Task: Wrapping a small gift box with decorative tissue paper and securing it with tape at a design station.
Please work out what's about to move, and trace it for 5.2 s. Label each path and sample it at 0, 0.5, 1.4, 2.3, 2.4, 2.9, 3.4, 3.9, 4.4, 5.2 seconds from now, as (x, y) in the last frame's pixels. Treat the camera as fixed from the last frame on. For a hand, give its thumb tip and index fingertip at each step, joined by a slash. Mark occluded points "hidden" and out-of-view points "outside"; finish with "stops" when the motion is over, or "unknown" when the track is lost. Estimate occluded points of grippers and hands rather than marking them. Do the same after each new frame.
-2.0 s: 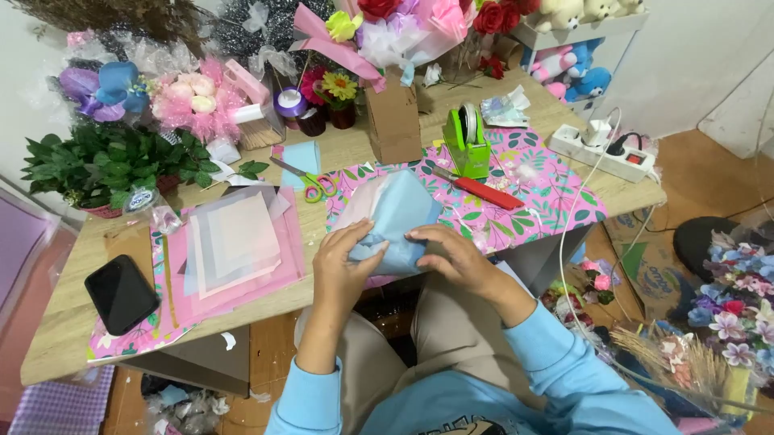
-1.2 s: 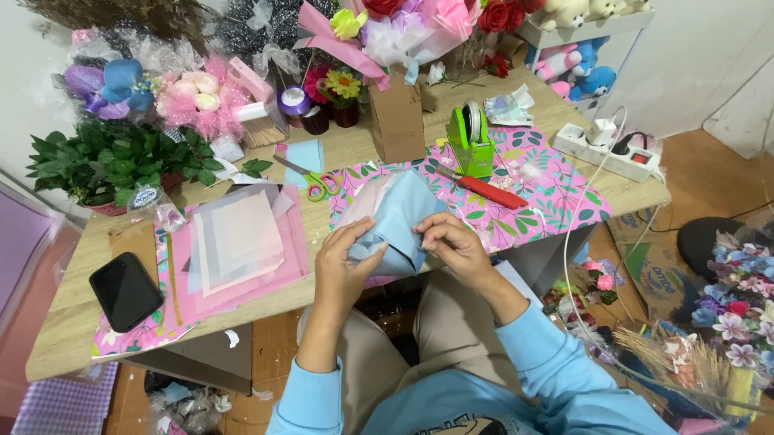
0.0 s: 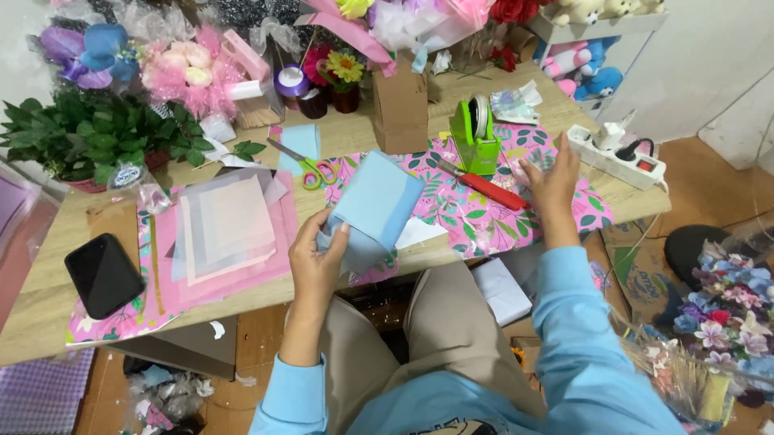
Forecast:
gift box wrapped in pink and blue tissue: (369, 215) (367, 218) (377, 219) (372, 200) (373, 198) (369, 219) (364, 218) (359, 227) (380, 219) (380, 222)
blue tissue paper sheet: (379, 201) (375, 198) (380, 179) (385, 188) (386, 189) (389, 193) (358, 193) (340, 193) (345, 183) (351, 178)
left hand: (345, 225)/(335, 210) (324, 204)/(326, 197) (382, 221)/(340, 191) (375, 246)/(374, 229) (381, 243)/(376, 238) (346, 229)/(338, 208) (346, 243)/(336, 233) (353, 241)/(344, 233) (352, 217)/(344, 217) (374, 219)/(340, 207)
right hand: (521, 162)/(565, 132) (384, 236)/(401, 173) (412, 235)/(415, 201) (387, 248)/(414, 205) (388, 243)/(413, 204) (400, 241)/(401, 207) (375, 217)/(396, 169) (359, 215)/(352, 203) (358, 191)/(355, 188) (360, 197)/(363, 192)

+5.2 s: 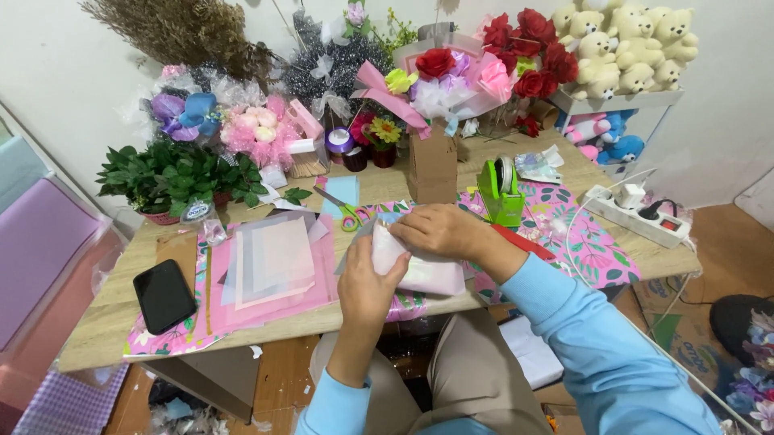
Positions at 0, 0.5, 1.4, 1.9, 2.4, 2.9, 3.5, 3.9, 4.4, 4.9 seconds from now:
blue tissue paper sheet: (389, 217) (388, 220) (415, 251) (412, 255) (411, 255) (414, 252) (420, 251) (413, 246) (417, 234) (418, 225)
left hand: (407, 254)/(377, 243) (407, 258)/(374, 243) (384, 285)/(387, 290) (384, 291)/(388, 299) (372, 295)/(374, 300) (371, 282)/(375, 288) (405, 280)/(412, 287) (404, 269)/(410, 277) (436, 268)/(408, 253) (437, 258)/(419, 238)
right hand: (396, 234)/(399, 230) (399, 225)/(398, 225) (393, 295)/(395, 295) (392, 289)/(396, 292) (443, 262)/(442, 264) (566, 222)/(567, 221) (506, 249)/(506, 231) (433, 284)/(454, 243) (444, 259)/(461, 225) (442, 243)/(450, 219)

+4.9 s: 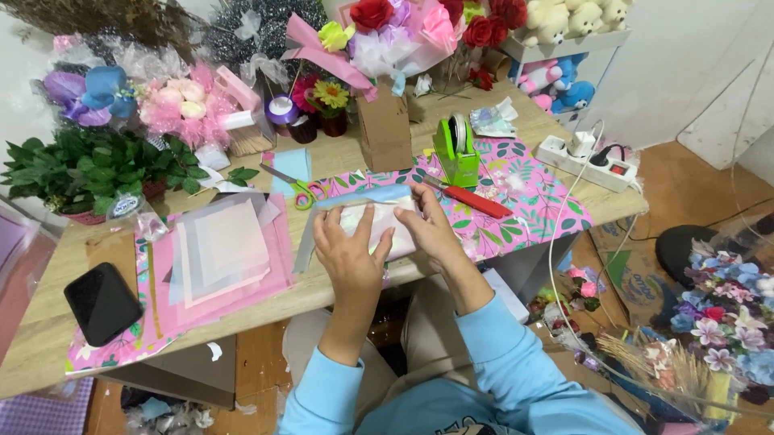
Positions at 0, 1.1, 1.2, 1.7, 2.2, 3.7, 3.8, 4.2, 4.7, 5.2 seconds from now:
gift box wrapped in pink and blue tissue: (369, 226) (366, 223) (366, 222) (365, 223) (364, 219) (361, 227) (361, 227) (352, 230) stops
blue tissue paper sheet: (369, 196) (371, 196) (374, 196) (373, 197) (365, 195) (364, 212) (360, 212) (344, 210) stops
left hand: (391, 228)/(371, 209) (381, 235)/(388, 212) (382, 234)/(389, 213) (375, 234)/(389, 217) (379, 239)/(389, 231) (387, 248)/(393, 252) (380, 246)/(386, 249) (338, 247)/(345, 249) (340, 246)/(345, 251) (345, 242)/(347, 252)
right hand: (396, 211)/(403, 185) (385, 232)/(401, 189) (383, 232)/(399, 190) (382, 235)/(399, 192) (386, 235)/(405, 199) (415, 245)/(413, 246) (426, 237)/(421, 240) (521, 175)/(524, 166) (515, 190)/(514, 183) (497, 183)/(502, 171)

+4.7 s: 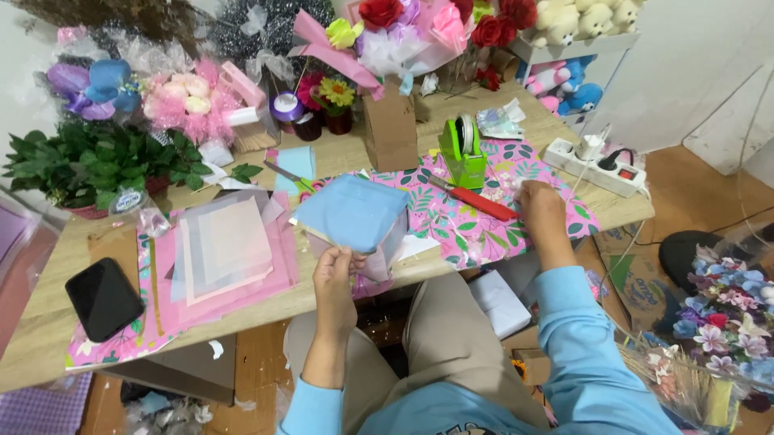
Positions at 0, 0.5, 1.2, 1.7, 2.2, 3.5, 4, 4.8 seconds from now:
gift box wrapped in pink and blue tissue: (357, 232) (354, 231) (355, 237) (355, 239) (353, 235) (361, 227) (365, 227) (365, 216)
blue tissue paper sheet: (352, 211) (352, 212) (354, 216) (358, 215) (371, 207) (395, 202) (411, 197) (435, 182)
left hand: (346, 248)/(351, 254) (352, 245)/(354, 255) (357, 247)/(362, 251) (375, 260)/(365, 252) (371, 261)/(359, 252) (334, 250)/(330, 233) (354, 235)/(332, 229) (353, 233)/(330, 233)
right hand: (522, 194)/(521, 187) (506, 187)/(512, 175) (370, 259)/(373, 241) (394, 242)/(390, 236) (417, 207)/(412, 199) (438, 197)/(434, 191) (457, 177)/(451, 168) (496, 183)/(492, 179)

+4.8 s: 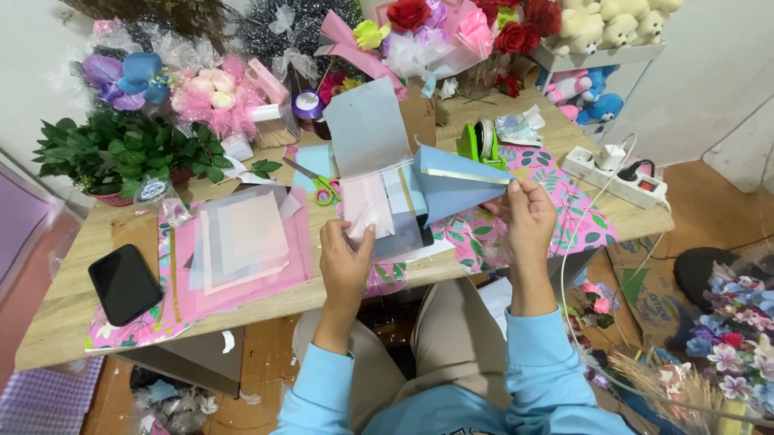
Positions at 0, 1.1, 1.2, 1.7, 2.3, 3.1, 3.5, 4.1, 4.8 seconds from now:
gift box wrapped in pink and blue tissue: (383, 213) (393, 209) (392, 210) (392, 213) (392, 213) (384, 206) (383, 205) (366, 200) (366, 200)
blue tissue paper sheet: (453, 182) (474, 204) (472, 213) (477, 228) (477, 228) (472, 220) (488, 217) (500, 167) (386, 255)
left hand: (370, 230)/(348, 228) (425, 230)/(414, 206) (425, 231)/(415, 211) (422, 228)/(415, 212) (422, 228)/(415, 213) (381, 230)/(384, 214) (389, 235)/(377, 214) (438, 263)/(422, 209) (394, 288)/(383, 264)
right hand: (515, 186)/(511, 181) (464, 232)/(456, 236) (452, 226)/(445, 234) (447, 239)/(443, 246) (448, 241)/(446, 251) (473, 243)/(481, 247) (492, 240)/(500, 244) (487, 237)/(491, 247) (451, 278)/(454, 247)

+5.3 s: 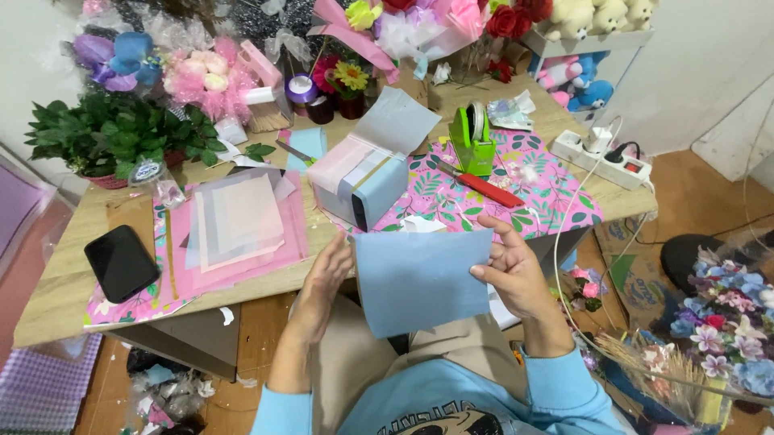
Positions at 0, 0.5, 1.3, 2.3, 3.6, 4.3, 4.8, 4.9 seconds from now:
blue tissue paper sheet: (422, 280) (400, 282) (391, 295) (395, 287) (401, 275) (415, 294) (455, 267) (451, 257)
left hand: (307, 285)/(341, 230) (379, 254)/(377, 244) (370, 257)/(371, 259) (368, 248)/(361, 256) (356, 278)/(340, 237) (406, 267)/(407, 275) (432, 236)/(435, 247) (419, 229)/(423, 238)
right hand: (476, 272)/(485, 224) (471, 253)/(485, 200) (437, 260)/(439, 230) (531, 162)/(534, 166) (425, 271)/(413, 236) (424, 265)/(421, 260) (473, 235)/(476, 233) (512, 214)/(510, 214)

